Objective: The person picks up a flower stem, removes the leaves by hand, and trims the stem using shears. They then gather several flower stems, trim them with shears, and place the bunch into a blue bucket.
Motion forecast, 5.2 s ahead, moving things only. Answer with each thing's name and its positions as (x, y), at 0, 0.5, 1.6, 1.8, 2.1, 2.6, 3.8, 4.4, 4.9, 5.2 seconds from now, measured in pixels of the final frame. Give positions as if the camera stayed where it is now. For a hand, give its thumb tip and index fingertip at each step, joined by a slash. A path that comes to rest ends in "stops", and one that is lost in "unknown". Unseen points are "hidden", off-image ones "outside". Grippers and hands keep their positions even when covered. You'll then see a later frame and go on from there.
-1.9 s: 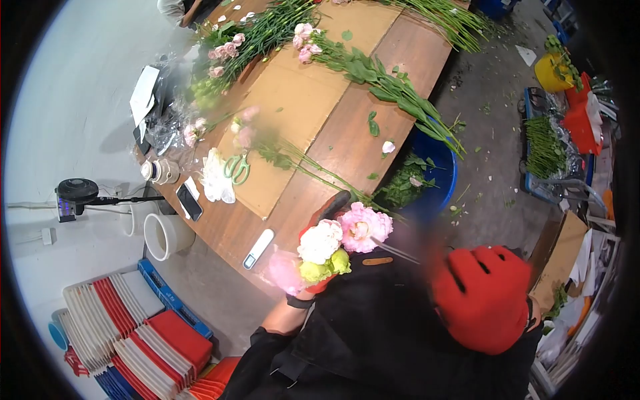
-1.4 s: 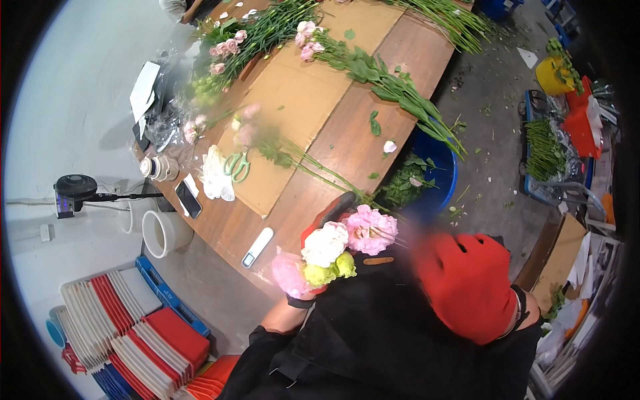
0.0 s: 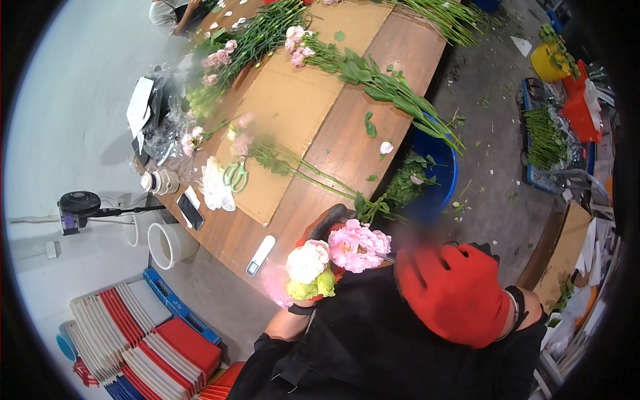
bunch of pink and white lisianthus flowers: (323, 260) (331, 255) (328, 249) (326, 248) (329, 250) (326, 247) (332, 248) (329, 252) (329, 252) (335, 253)
curved metal tweezers: (386, 258) (405, 248) (382, 242) (381, 252) (378, 248) (373, 241) (381, 235) (382, 245) (387, 256) (391, 263)
left hand: (341, 248)/(329, 214) (348, 254)/(329, 219) (348, 254)/(331, 225) (350, 252)/(331, 228) (347, 255)/(333, 227) (354, 254)/(333, 219) (349, 255)/(330, 217) (343, 256)/(323, 224) (339, 249)/(321, 215) (332, 250)/(321, 219)
right hand: (420, 273)/(411, 259) (444, 272)/(433, 247) (420, 261)/(410, 244) (420, 269)/(410, 252) (415, 268)/(406, 251) (405, 264)/(398, 247) (416, 257)/(407, 239) (415, 262)/(405, 247) (444, 256)/(433, 230) (434, 288)/(423, 265)

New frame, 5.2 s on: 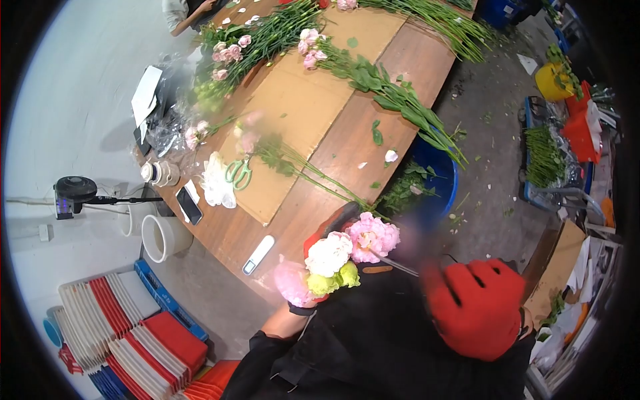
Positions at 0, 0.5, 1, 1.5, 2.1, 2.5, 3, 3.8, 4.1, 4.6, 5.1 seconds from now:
curved metal tweezers: (403, 267) (396, 254) (393, 262) (392, 250) (389, 248) (392, 241) (408, 237) (397, 249) stops
left hand: (337, 253)/(327, 222) (351, 257)/(334, 221) (357, 262)/(339, 220) (346, 252)/(340, 242) (352, 253)/(338, 223) (356, 248)/(338, 210) (343, 257)/(327, 227) (352, 256)/(340, 231) (355, 257)/(338, 219) (346, 259)/(333, 224) (356, 258)/(337, 213)
right hand: (442, 292)/(434, 270) (428, 274)/(419, 256) (423, 279)/(417, 266) (424, 273)/(416, 256) (416, 267)/(410, 253) (424, 267)/(418, 249) (447, 274)/(442, 251) (428, 270)/(422, 254) (425, 271)/(417, 252) (425, 276)/(417, 262) (420, 270)/(416, 257)

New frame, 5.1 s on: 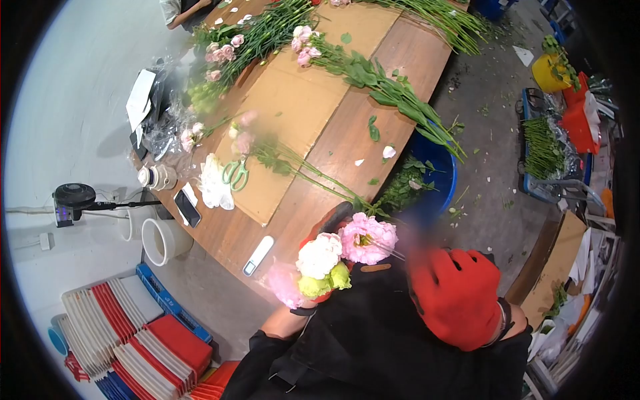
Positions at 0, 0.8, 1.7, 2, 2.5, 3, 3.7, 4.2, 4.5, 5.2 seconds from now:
bunch of pink and white lisianthus flowers: (332, 257) (333, 257) (335, 269) (329, 269) (329, 270) (338, 268) (326, 266) (328, 269) stops
curved metal tweezers: (393, 252) (405, 217) (394, 270) (387, 271) (405, 241) (399, 271) (392, 269) (393, 273) (394, 270) (403, 275)
left hand: (356, 258)/(334, 213) (337, 249)/(331, 220) (351, 254)/(343, 219) (344, 252)/(344, 220) (347, 256)/(340, 223) (350, 255)/(343, 220) (336, 253)/(330, 220) (342, 267)/(334, 235) (345, 266)/(326, 238) (343, 259)/(344, 225)
right hand: (420, 271)/(416, 258) (440, 258)/(438, 238) (431, 286)/(425, 276) (424, 287)/(417, 279) (447, 275)/(441, 258) (436, 289)/(428, 275) (427, 286)/(419, 273) (432, 290)/(423, 278) (428, 289)/(421, 278) (440, 297)/(433, 280)

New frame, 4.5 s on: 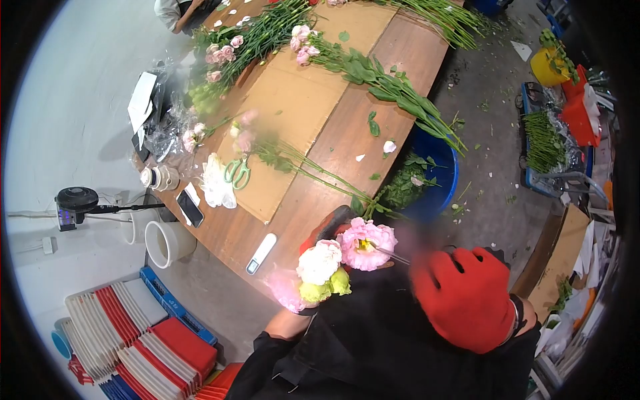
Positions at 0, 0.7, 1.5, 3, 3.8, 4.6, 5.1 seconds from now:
bunch of pink and white lisianthus flowers: (333, 262) (335, 260) (322, 250) (391, 246) (396, 255) (381, 241) (380, 243)
curved metal tweezers: (396, 256) (406, 259) (385, 252) (353, 194) (365, 198) (402, 252) (397, 253)
left hand: (347, 259)/(328, 232) (345, 249)/(345, 215) (350, 254)/(333, 227) (376, 255)/(369, 210) (377, 262)/(373, 224) (365, 245)/(358, 214) (364, 246)/(354, 212)
right hand: (432, 275)/(424, 263) (444, 282)/(436, 263) (422, 272)/(410, 251) (391, 238)/(385, 204) (394, 235)/(388, 217) (440, 265)/(422, 242) (441, 269)/(424, 248)

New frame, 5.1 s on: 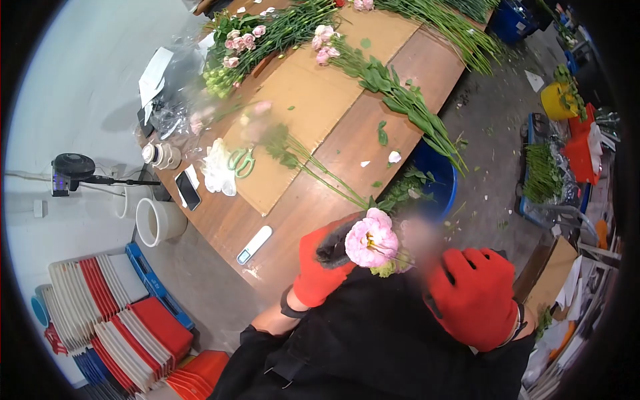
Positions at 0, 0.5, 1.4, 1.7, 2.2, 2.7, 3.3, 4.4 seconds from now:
curved metal tweezers: (401, 259) (406, 266) (398, 257) (398, 256) (396, 257) (396, 241) (411, 271) (416, 247)
right hand: (439, 278)/(427, 257) (439, 296)/(434, 267) (434, 281)/(425, 264) (434, 275)/(427, 260) (427, 277)/(421, 258) (431, 271)/(424, 251) (447, 300)/(443, 272) (447, 270)/(445, 252)

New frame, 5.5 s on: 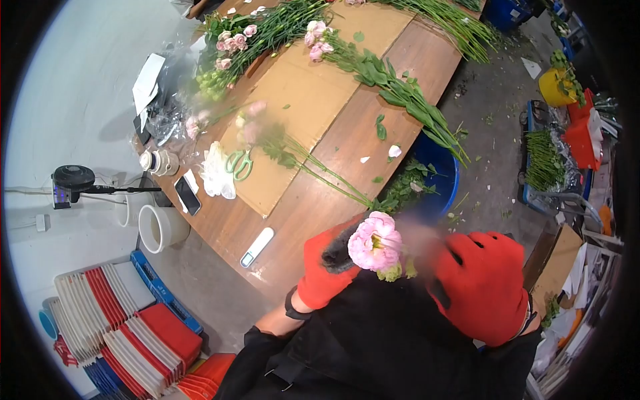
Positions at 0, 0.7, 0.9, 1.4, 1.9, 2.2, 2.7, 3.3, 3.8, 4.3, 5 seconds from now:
bunch of pink and white lisianthus flowers: (387, 251) (381, 251) (382, 254) (380, 250) (385, 251) (385, 252) (383, 248) (382, 248) (383, 254) (392, 234) (424, 248)
curved metal tweezers: (406, 255) (396, 257) (398, 259) (400, 264) (403, 270) (396, 263) (396, 260) (395, 250) (422, 240) hidden hidden
left hand: (376, 255)/(364, 219) (371, 252)/(364, 215) (371, 253)/(365, 219) (371, 254)/(363, 217) (379, 259)/(364, 220) (375, 256)/(366, 220) (375, 253)/(362, 214) (372, 249)/(365, 213) (368, 256)/(359, 219) (380, 248)/(369, 202) (418, 268)/(435, 227)
right hand: (437, 268)/(435, 254) (430, 275)/(422, 255) (432, 279)/(425, 258) (445, 264)/(444, 241) (439, 298)/(433, 275) (433, 288)/(428, 266) (435, 284)/(428, 265) (427, 274)/(424, 255) (473, 274)/(470, 238) (403, 208)/(395, 209) (473, 208)/(465, 207)

